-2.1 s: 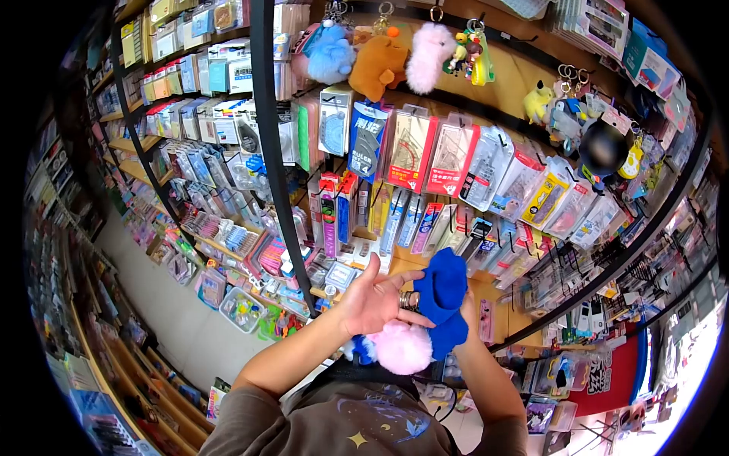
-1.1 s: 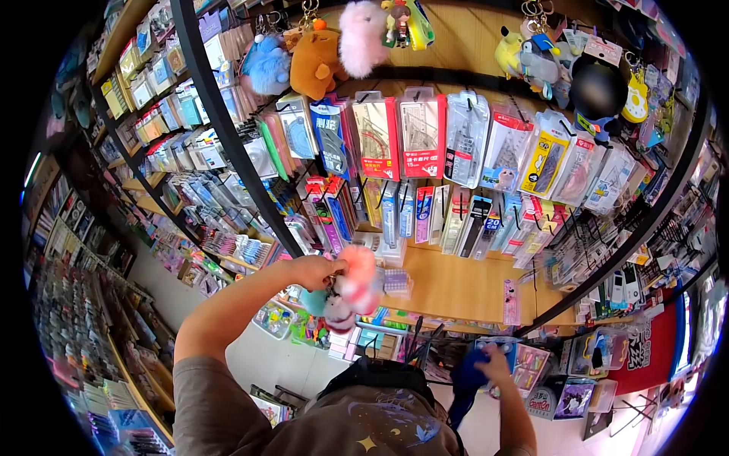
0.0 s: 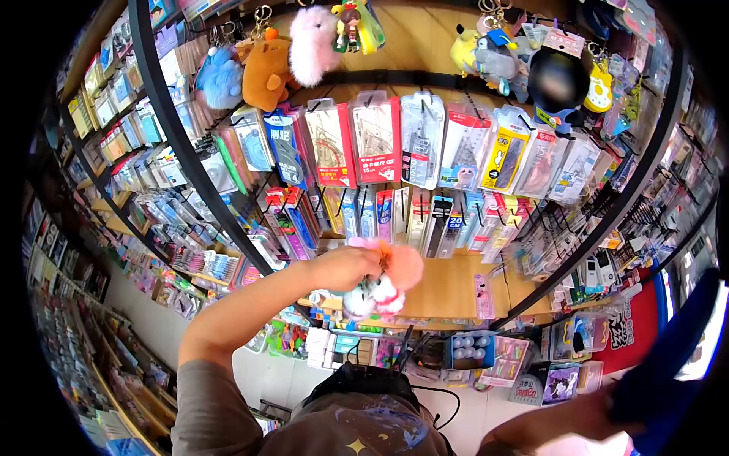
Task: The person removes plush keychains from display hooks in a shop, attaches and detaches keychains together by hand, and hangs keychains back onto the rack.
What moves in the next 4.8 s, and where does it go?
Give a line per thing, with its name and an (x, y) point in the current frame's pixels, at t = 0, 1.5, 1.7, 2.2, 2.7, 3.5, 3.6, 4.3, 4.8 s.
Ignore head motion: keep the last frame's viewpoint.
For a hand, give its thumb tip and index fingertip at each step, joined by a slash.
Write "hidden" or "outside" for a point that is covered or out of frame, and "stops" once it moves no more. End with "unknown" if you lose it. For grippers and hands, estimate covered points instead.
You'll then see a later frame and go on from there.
bunch of fluffy pom-pom keychains: (382, 283) (516, 261) (522, 260) (532, 271) (525, 278) (518, 274) (523, 274) (492, 290) (517, 275)
blue cloth: (672, 370) (504, 309) (515, 418) (524, 312) (675, 373) (658, 397) (680, 356) (555, 357) (468, 361)
left hand: (362, 277)/(370, 280) (518, 232)/(520, 231) (527, 228)/(526, 227) (536, 233)/(534, 231) (532, 232)/(531, 235) (522, 230)/(523, 232) (529, 228)/(529, 228) (509, 258)/(514, 257) (511, 269)/(523, 262)
right hand: (604, 348)/(620, 339) (525, 369)/(529, 358) (545, 389)/(550, 379) (530, 374)/(533, 363) unknown

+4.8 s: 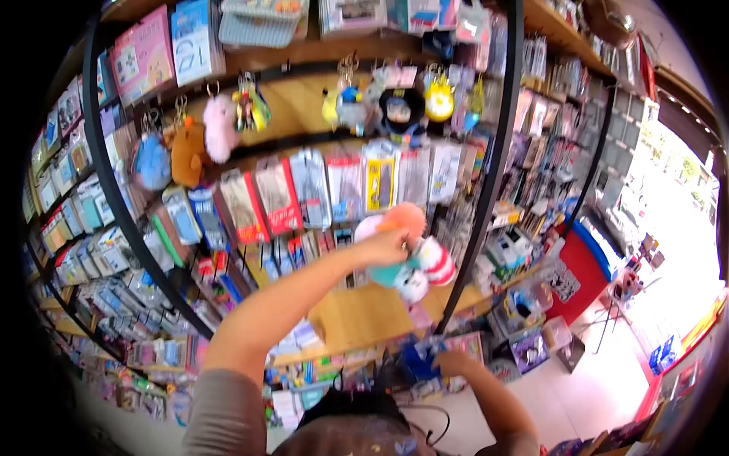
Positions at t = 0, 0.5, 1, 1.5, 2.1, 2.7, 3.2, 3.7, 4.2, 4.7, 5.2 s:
bunch of fluffy pom-pom keychains: (408, 256) (373, 290) (371, 276) (339, 316) (317, 301) (313, 271) (296, 270) (290, 246) (294, 244) (282, 239) (290, 229)
blue cloth: (421, 360) (498, 317) (439, 379) (421, 358) (365, 324) stops
left hand: (401, 254)/(409, 246) (373, 255)/(381, 248) (359, 260)/(370, 256) (312, 294)/(325, 290) (287, 285)/(299, 275) (285, 234)/(289, 224) (281, 227)/(275, 223) (278, 204)/(274, 206) (280, 203)/(278, 195) (262, 199)/(273, 190) (259, 201)/(264, 189)
right hand: (443, 371)/(442, 367) (525, 325)/(526, 313) (433, 357)/(430, 356) (430, 361)/(427, 356) (377, 298)/(379, 291) (382, 329)/(379, 329) (392, 336)/(389, 337) (394, 348)/(391, 348) (403, 355)/(401, 357) (413, 363)/(409, 364) (413, 365)/(411, 367)

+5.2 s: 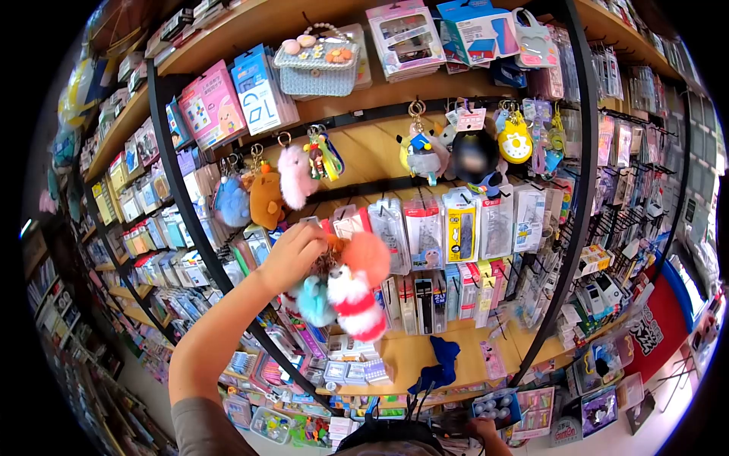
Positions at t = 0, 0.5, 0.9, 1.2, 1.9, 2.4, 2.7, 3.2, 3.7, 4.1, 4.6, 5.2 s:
bunch of fluffy pom-pom keychains: (347, 285) (377, 341) (389, 359) (373, 361) (342, 383) (328, 359) (347, 219) (346, 161) (359, 161) (361, 163) (364, 165) (341, 155)
left hand: (319, 256)/(323, 246) (358, 308)/(360, 298) (377, 328)/(377, 310) (363, 331)/(353, 321) (327, 345)/(330, 347) (297, 322)/(305, 317) (268, 311)/(263, 295) (261, 386)/(256, 380) (268, 392)/(265, 387) (270, 397)/(268, 393) (270, 402)/(271, 404) (272, 407)/(275, 409)
right hand: (472, 419)/(470, 420) (489, 348)/(485, 348) (398, 318)/(389, 296) (374, 332)/(365, 313) (343, 346)/(335, 332) (325, 316)/(323, 303) (339, 170)/(338, 157) (338, 112)/(338, 102) (350, 109)/(351, 105) (354, 111)/(353, 106) (356, 114)/(352, 111) (375, 216)/(372, 202)

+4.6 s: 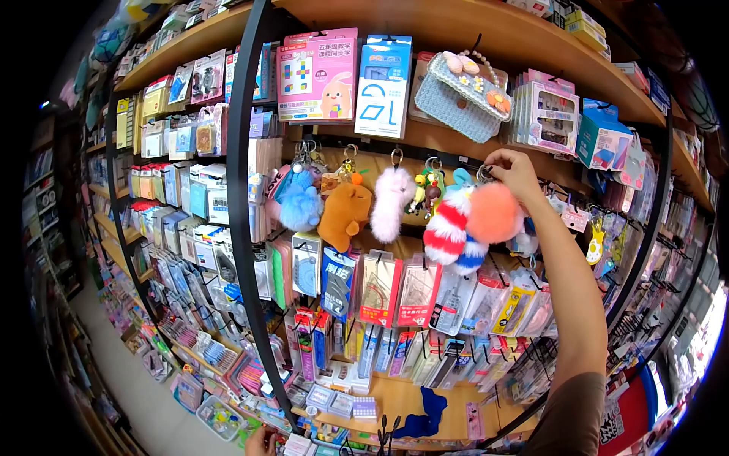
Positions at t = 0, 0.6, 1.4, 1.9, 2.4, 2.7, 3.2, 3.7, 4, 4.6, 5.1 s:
bunch of fluffy pom-pom keychains: (470, 222) (466, 208) (461, 227) (453, 218) (452, 224) (453, 221) (457, 223) (466, 220) stops
left hand: (274, 436)/(273, 436) (275, 441)/(277, 442) (275, 447)/(276, 448) (262, 441)/(265, 443) (262, 424)/(263, 426) (264, 422)/(266, 425) (288, 437)/(289, 434) (296, 439)/(294, 437) (300, 436)/(299, 435) (340, 440)/(339, 437) (388, 451)/(385, 450)
right hand: (488, 170)/(486, 165) (482, 285)/(481, 269) (472, 208)/(477, 184) (478, 194)/(477, 175) (457, 220)/(457, 211) (445, 229)/(445, 217) (453, 226)/(456, 221) (454, 245)/(461, 241) (455, 289)/(458, 286) (471, 435)/(465, 441) (465, 445)/(464, 447)

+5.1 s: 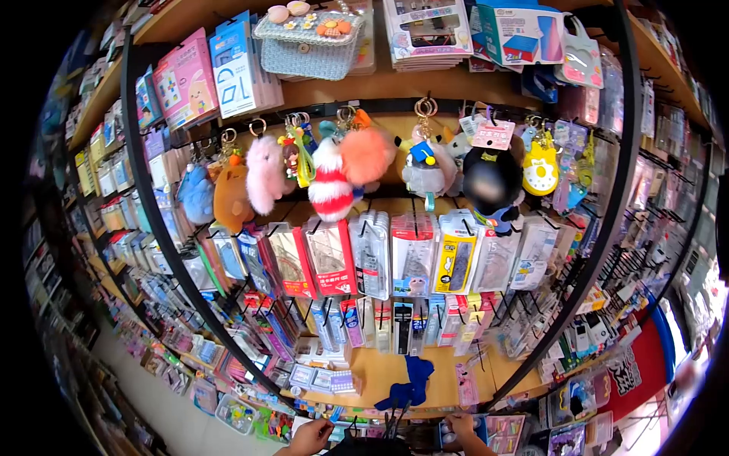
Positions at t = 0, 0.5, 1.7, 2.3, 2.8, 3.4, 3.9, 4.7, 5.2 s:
bunch of penguin, yellow and pink plush keychains: (426, 166) (426, 166) (426, 166) (426, 166) (426, 166) (426, 166) (422, 167) (423, 197) (325, 368)
left hand: (334, 430)/(332, 428) (350, 448)/(347, 447) (322, 431)/(321, 430) (296, 443)/(296, 442) unknown
right hand: (447, 416)/(446, 419) (450, 412)/(454, 413) outside (430, 409)/(435, 408) unknown

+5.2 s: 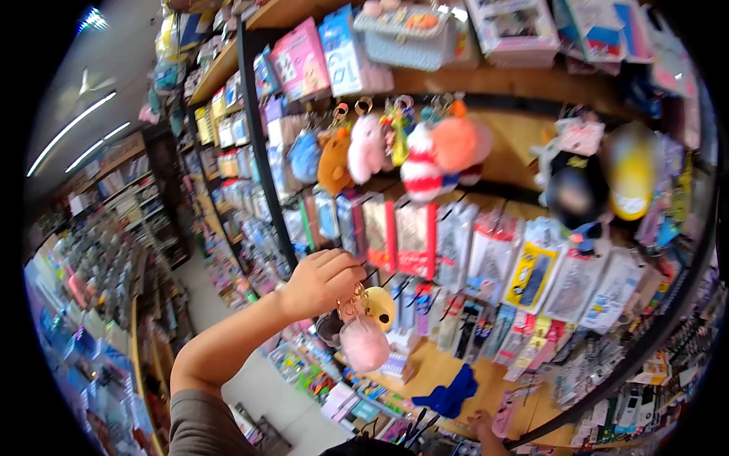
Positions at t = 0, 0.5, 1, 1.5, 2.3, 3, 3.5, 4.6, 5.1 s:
blue cloth: (449, 394) (444, 394) (424, 410) (350, 339) (432, 254) (341, 355) (367, 322) (399, 352) (414, 359)
bunch of penguin, yellow and pink plush keychains: (360, 328) (317, 346) (332, 346) (349, 334) (336, 326) (344, 316) (336, 364) (368, 393) (395, 403)
left hand: (352, 284)/(359, 275) (307, 313)/(311, 310) (322, 317)/(321, 313) (340, 300)/(342, 290) (318, 286)/(310, 284) (343, 273)/(341, 277) (338, 311)/(334, 306) (396, 356)/(403, 340) (413, 364)/(415, 353)
right hand: (465, 422)/(476, 414) (439, 411)/(447, 397) (437, 402)/(447, 393) (394, 360)/(401, 336) (430, 286)/(470, 261) (325, 357)/(337, 342) (364, 332)/(382, 304) (392, 345)/(421, 333) (407, 356)/(441, 329)

